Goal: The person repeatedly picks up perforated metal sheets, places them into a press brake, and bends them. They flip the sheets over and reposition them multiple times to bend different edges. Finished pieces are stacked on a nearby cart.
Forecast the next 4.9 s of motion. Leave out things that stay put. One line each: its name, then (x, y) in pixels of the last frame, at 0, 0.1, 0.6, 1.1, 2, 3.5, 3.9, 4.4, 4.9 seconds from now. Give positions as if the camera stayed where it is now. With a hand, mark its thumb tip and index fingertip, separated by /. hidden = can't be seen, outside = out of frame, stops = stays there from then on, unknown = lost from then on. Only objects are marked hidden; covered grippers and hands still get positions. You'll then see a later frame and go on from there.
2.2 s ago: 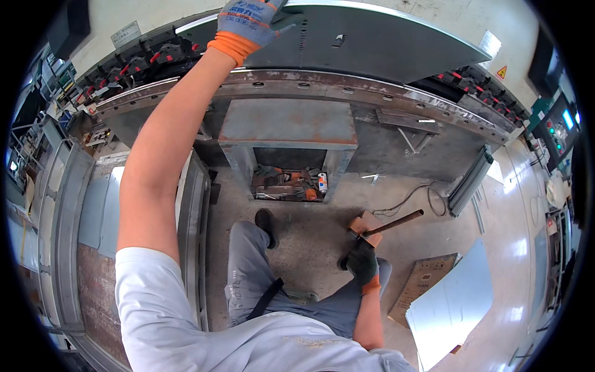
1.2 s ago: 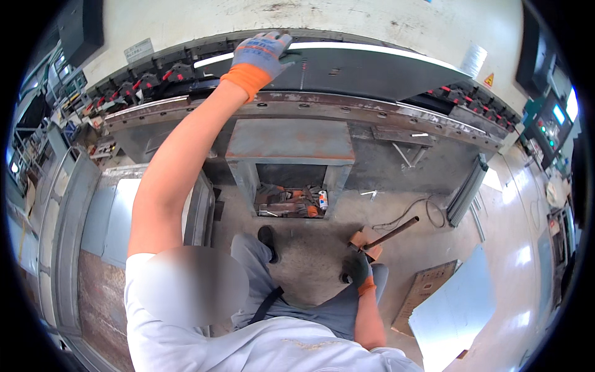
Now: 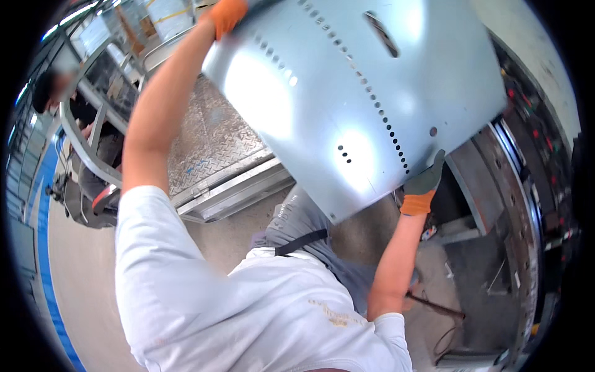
perforated metal sheet: (358, 84) (302, 82) (223, 149) (202, 123) (187, 141) stops
perforated metal sheet: outside outside outside outside outside outside outside outside (404, 369)
left hand: outside (217, 59)/(215, 67) (180, 193)/(183, 201) (222, 148)/(210, 140) (281, 201)/(277, 190) (334, 153)/(336, 140) (363, 188)/(372, 178) (414, 312)/(406, 317) (400, 332)/(396, 326)
right hand: (444, 153)/(431, 137) (402, 131)/(390, 123) (277, 129)/(278, 129) (260, 134)/(258, 131) (352, 248)/(350, 251) (379, 353)/(384, 370) (386, 348)/(391, 360) (394, 354)/(395, 359) outside

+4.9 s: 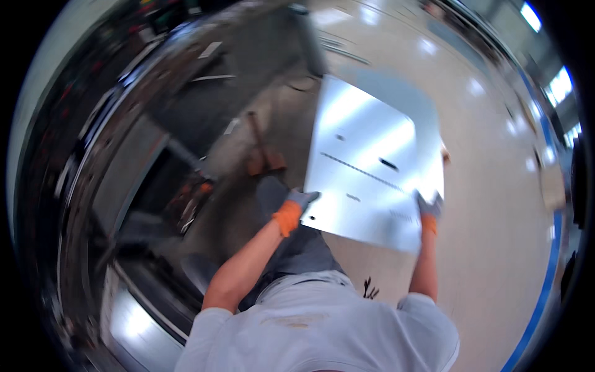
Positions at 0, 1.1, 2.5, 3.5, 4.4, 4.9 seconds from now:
perforated metal sheet: (364, 166) (133, 232) (97, 221) (108, 214) (78, 223) (22, 182)
left hand: (317, 193)/(313, 195) (158, 318)/(153, 309) (112, 296)/(116, 289) (123, 299)/(123, 291) (97, 297)/(95, 283) unknown
right hand: (410, 194)/(425, 189) (250, 156)/(252, 151) (246, 151)/(227, 143) (250, 157)/(238, 146) (234, 147)/(200, 130) (76, 75)/(83, 84)

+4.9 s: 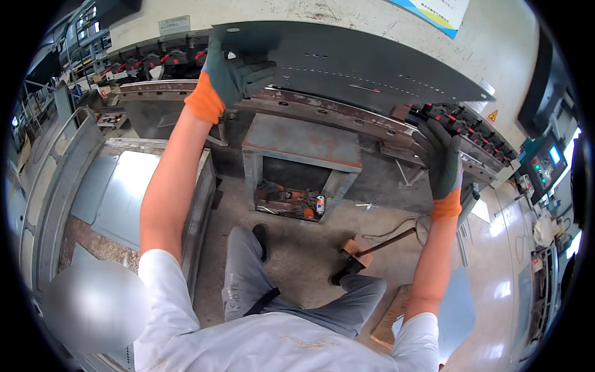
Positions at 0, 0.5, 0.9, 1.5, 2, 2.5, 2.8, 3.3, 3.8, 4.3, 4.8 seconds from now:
perforated metal sheet: (351, 65) (342, 72) (343, 75) (336, 92) (373, 198) (377, 206) (349, 205) (319, 159) (334, 154) stops
left hand: (217, 28)/(260, 45) (228, 45)/(260, 59) (234, 50)/(261, 61) (229, 69)/(249, 72) (330, 232)/(341, 231) (319, 177)/(325, 176) (285, 190)/(290, 186) (262, 180)/(264, 175) (290, 178)/(298, 179) stops
right hand: (458, 138)/(431, 123) (463, 98)/(430, 94) (461, 96)/(432, 93) (446, 137)/(426, 130) (399, 290)/(404, 270) (408, 296)/(408, 289) (395, 304)/(403, 295) (412, 220)/(407, 214) (421, 208)/(419, 201) stops

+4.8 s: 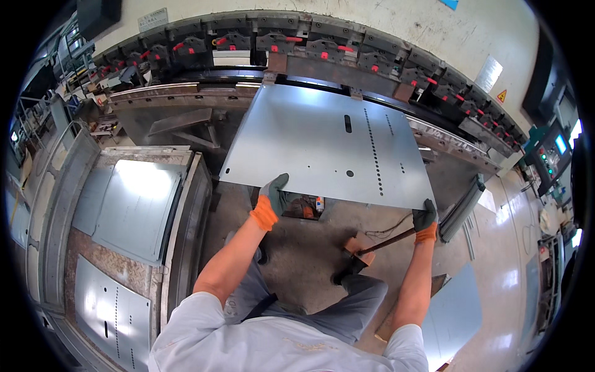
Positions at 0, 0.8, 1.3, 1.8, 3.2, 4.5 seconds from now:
perforated metal sheet: (330, 142) (332, 138) (338, 133) (357, 63) (343, 66) (364, 217)
left hand: (285, 175)/(294, 174) (288, 170)/(296, 170) (290, 162)/(299, 163) (279, 25)/(298, 31) (238, 45)/(256, 48) (264, 193)/(272, 187)
right hand: (427, 200)/(426, 192) (432, 197)/(430, 189) (443, 191)/(439, 184) (441, 179)/(423, 171) (423, 50)/(403, 67) (407, 291)/(405, 285)

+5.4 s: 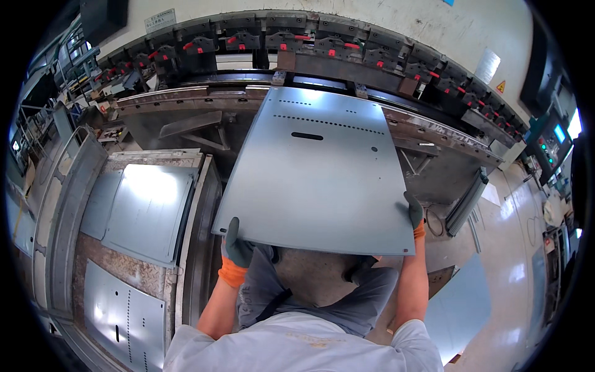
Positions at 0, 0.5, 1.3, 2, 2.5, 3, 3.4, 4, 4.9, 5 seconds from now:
perforated metal sheet: (321, 160) (330, 157) (323, 157) (329, 161) (337, 132) (344, 62) (348, 68) (334, 70) (372, 189) (381, 202)
left hand: (238, 224)/(241, 217) (252, 217)/(255, 214) (249, 221)/(247, 213) (255, 230)/(245, 213) (207, 176)/(249, 157) (193, 55)/(242, 58) (207, 48)/(246, 60) (222, 53)/(258, 65) (318, 211)/(337, 210) (325, 164)/(346, 167)
right hand: (404, 196)/(396, 194) (414, 197)/(404, 192) (414, 224)/(406, 215) (415, 224)/(406, 216) (419, 217)/(404, 204) (414, 227)/(396, 217) (427, 180)/(406, 169) (449, 63)/(410, 74) (411, 274)/(399, 260) (413, 287)/(407, 278)

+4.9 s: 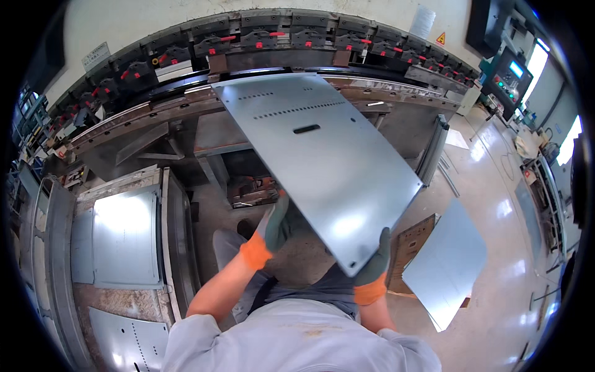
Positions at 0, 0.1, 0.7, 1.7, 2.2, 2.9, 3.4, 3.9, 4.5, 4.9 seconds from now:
perforated metal sheet: (321, 153) (336, 164) (299, 158) (278, 119) (278, 118) (288, 115) (283, 117) (284, 115) (278, 118) (279, 118)
left hand: (270, 188)/(291, 183) (269, 141)/(292, 139) (216, 190)/(216, 179) (246, 155)/(253, 150) stops
right hand: (386, 229)/(371, 218) (395, 241)/(387, 235) (389, 222)/(385, 219) (396, 140)/(389, 135) stops

